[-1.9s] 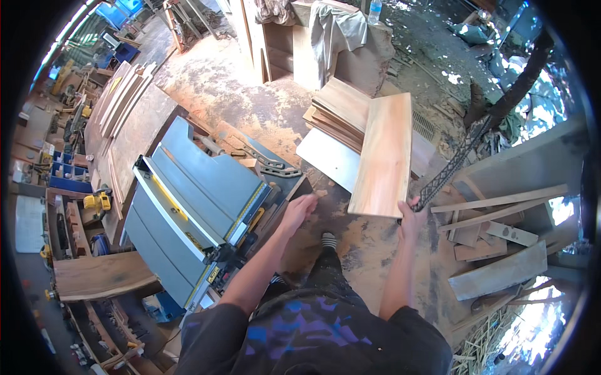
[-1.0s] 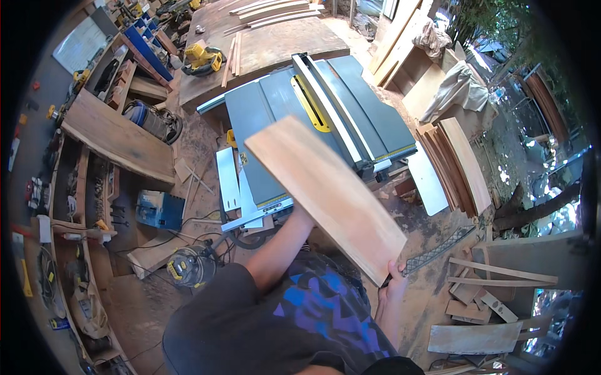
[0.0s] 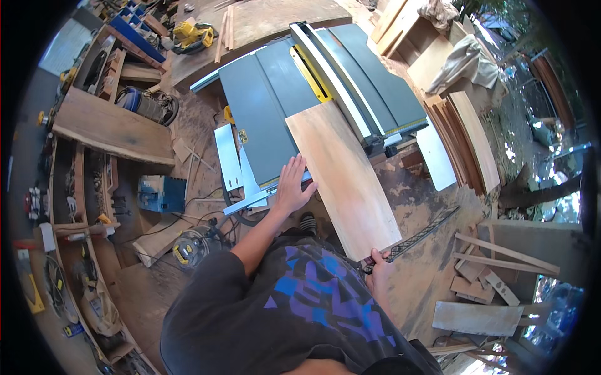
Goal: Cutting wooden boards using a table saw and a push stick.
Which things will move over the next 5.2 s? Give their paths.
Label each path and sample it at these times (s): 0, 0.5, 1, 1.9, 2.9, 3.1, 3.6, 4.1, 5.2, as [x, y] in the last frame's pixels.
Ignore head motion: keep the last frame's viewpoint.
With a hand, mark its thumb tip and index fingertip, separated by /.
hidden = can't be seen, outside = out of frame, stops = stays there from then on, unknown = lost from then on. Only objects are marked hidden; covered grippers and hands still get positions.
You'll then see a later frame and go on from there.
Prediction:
wide wooden board: [344, 180] [357, 195] [356, 195] [341, 175] [329, 148] [326, 143] [319, 130] [313, 115] [289, 77]
black plastic push stick: [415, 238] [447, 246] [443, 255] [409, 230] [396, 211] [394, 201] [385, 183] [384, 151] [356, 143]
left hand: [314, 185]/[301, 159] [373, 195]/[382, 175] [371, 201]/[376, 184] [321, 186]/[297, 149] [309, 160]/[286, 122] [308, 160]/[286, 133] [331, 209]/[314, 170] [325, 190]/[308, 152] [304, 140]/[286, 107]
right hand: [372, 250]/[383, 254] [384, 268]/[392, 276] [383, 271]/[388, 280] [370, 244]/[379, 249] [366, 214]/[367, 214] [360, 207]/[362, 204] [353, 192]/[351, 188] [393, 211]/[396, 208] [379, 204]/[375, 172]

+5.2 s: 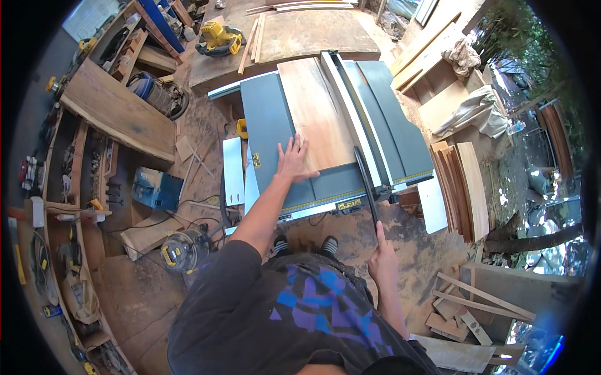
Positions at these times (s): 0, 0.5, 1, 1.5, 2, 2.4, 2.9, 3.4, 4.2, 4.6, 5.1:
wide wooden board: [316, 112] [307, 97] [311, 88] [302, 76] [317, 158] [324, 195] [346, 201] [344, 192] [336, 164] [334, 153] [329, 137]
black plastic push stick: [368, 192] [358, 164] [353, 155] [343, 121] [387, 223] [391, 239] [396, 259] [393, 253] [386, 223] [382, 212] [375, 216]
thin wooden strip: hidden hidden [325, 67] [327, 49] [317, 44] stops
left hand: [317, 175]/[305, 138] [318, 146]/[306, 122] [315, 135]/[303, 114] [310, 120]/[297, 103] [321, 226]/[317, 202] [303, 194]/[278, 168] [330, 196]/[312, 160] [327, 188]/[309, 153] [331, 207]/[314, 174] [333, 222]/[319, 179] [324, 205]/[313, 163]
right hand: [378, 252]/[380, 223] [369, 223]/[370, 194] [356, 207]/[361, 183] [353, 164]/[356, 143] [373, 232]/[379, 227] [358, 258]/[366, 258] [359, 271]/[364, 271] [361, 261]/[366, 261] [355, 228]/[358, 222] [353, 213]/[355, 210] [380, 271]/[386, 257]

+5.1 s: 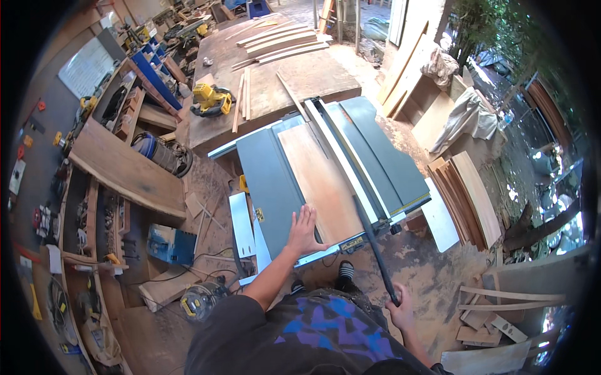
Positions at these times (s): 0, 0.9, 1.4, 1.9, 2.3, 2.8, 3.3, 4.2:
wide wooden board: [321, 182] [309, 155] [298, 138] [291, 128] [313, 204] [347, 246] [347, 234] [334, 206]
black plastic push stick: [376, 248] [363, 218] [350, 191] [328, 151] [391, 223] [415, 273] [408, 272] [400, 248]
thin wooden strip: hidden hidden [311, 124] [298, 106] stops
left hand: [328, 246]/[311, 208] [315, 211]/[298, 176] [305, 186]/[299, 166] [297, 171]/[291, 155] [320, 264]/[316, 241] [331, 254]/[309, 226] [334, 240]/[316, 208] [335, 242]/[319, 219]
right hand: [388, 299]/[393, 285] [385, 271]/[381, 246] [372, 243]/[367, 215] [349, 190]/[345, 167] [371, 268]/[374, 267] [379, 302]/[386, 300] [373, 297]/[380, 292] [366, 264]/[371, 260]

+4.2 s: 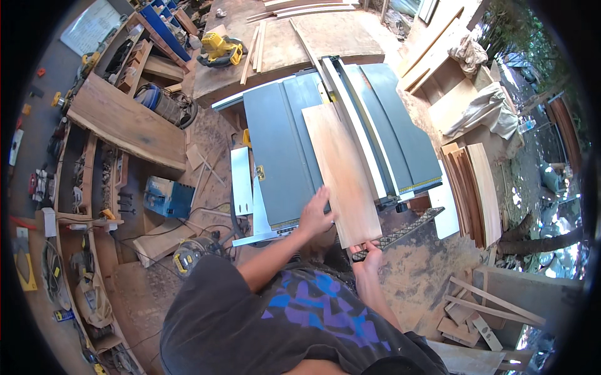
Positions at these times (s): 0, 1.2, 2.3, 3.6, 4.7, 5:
wide wooden board: [343, 174] [330, 135] [324, 117] [323, 109] [321, 102] [317, 98]
black plastic push stick: [404, 231] [377, 224] [369, 197] [326, 41] [369, 193] [364, 166]
left hand: [338, 214]/[325, 187] [332, 204]/[323, 165] [327, 181]/[316, 145] [325, 174]/[314, 139] [321, 158]/[313, 125] [318, 154]/[310, 121]
right hand: [367, 242]/[372, 239] [380, 282]/[385, 259] [376, 261]/[379, 232] [330, 52]/[328, 51] [378, 254]/[382, 230] [375, 230]/[377, 200]

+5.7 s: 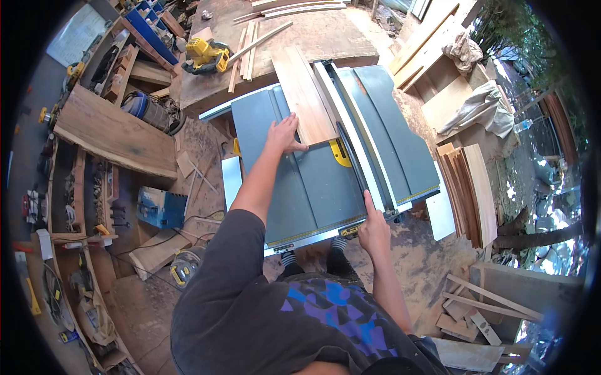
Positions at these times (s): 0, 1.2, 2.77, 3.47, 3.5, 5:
wide wooden board: [303, 96] [353, 230] [340, 184] [327, 154] [327, 153] [315, 124]
black plastic push stick: [353, 161] [412, 273] [399, 243] [381, 252] [381, 253] [344, 118]
thin wooden strip: [319, 86] [285, 46] stops
left hand: [305, 149]/[296, 116] [343, 236]/[327, 202] [348, 259]/[333, 220] [337, 226]/[322, 186] [336, 223]/[322, 184] [325, 187]/[309, 151]
right hand: [368, 221]/[368, 191] [387, 288]/[386, 285] [384, 247]/[376, 242] [392, 305]/[396, 288] [392, 306]/[397, 289] [362, 170]/[365, 145]

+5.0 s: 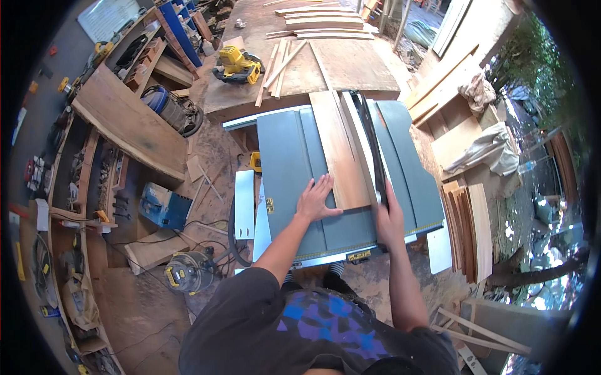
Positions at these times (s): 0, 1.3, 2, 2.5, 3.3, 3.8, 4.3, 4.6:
wide wooden board: [341, 150] [336, 125] [336, 118] [330, 171] [331, 179] [333, 185] [360, 243] [366, 256]
black plastic push stick: [373, 150] [372, 203] [368, 183] [355, 92] [308, 63] [384, 152] [416, 293] [408, 307]
thin wooden strip: [320, 66] [320, 66] [320, 66] [320, 66] [296, 62] [296, 69] stops
thin wooden strip: hidden hidden [355, 112] [336, 74] [299, 65] [298, 70] stops
left hand: [342, 212]/[331, 175] [335, 181]/[334, 151] [334, 166]/[332, 139] [329, 234]/[327, 204] [331, 253]/[327, 226] [333, 248]/[327, 218] [349, 249]/[338, 223] [357, 256]/[348, 227]
right hand: [382, 200]/[388, 177] [375, 265]/[381, 236] [370, 242]/[377, 214] [364, 134]/[366, 111] [319, 81]/[317, 71] [392, 220]/[394, 211] [382, 305]/[389, 306] [376, 318]/[383, 319]

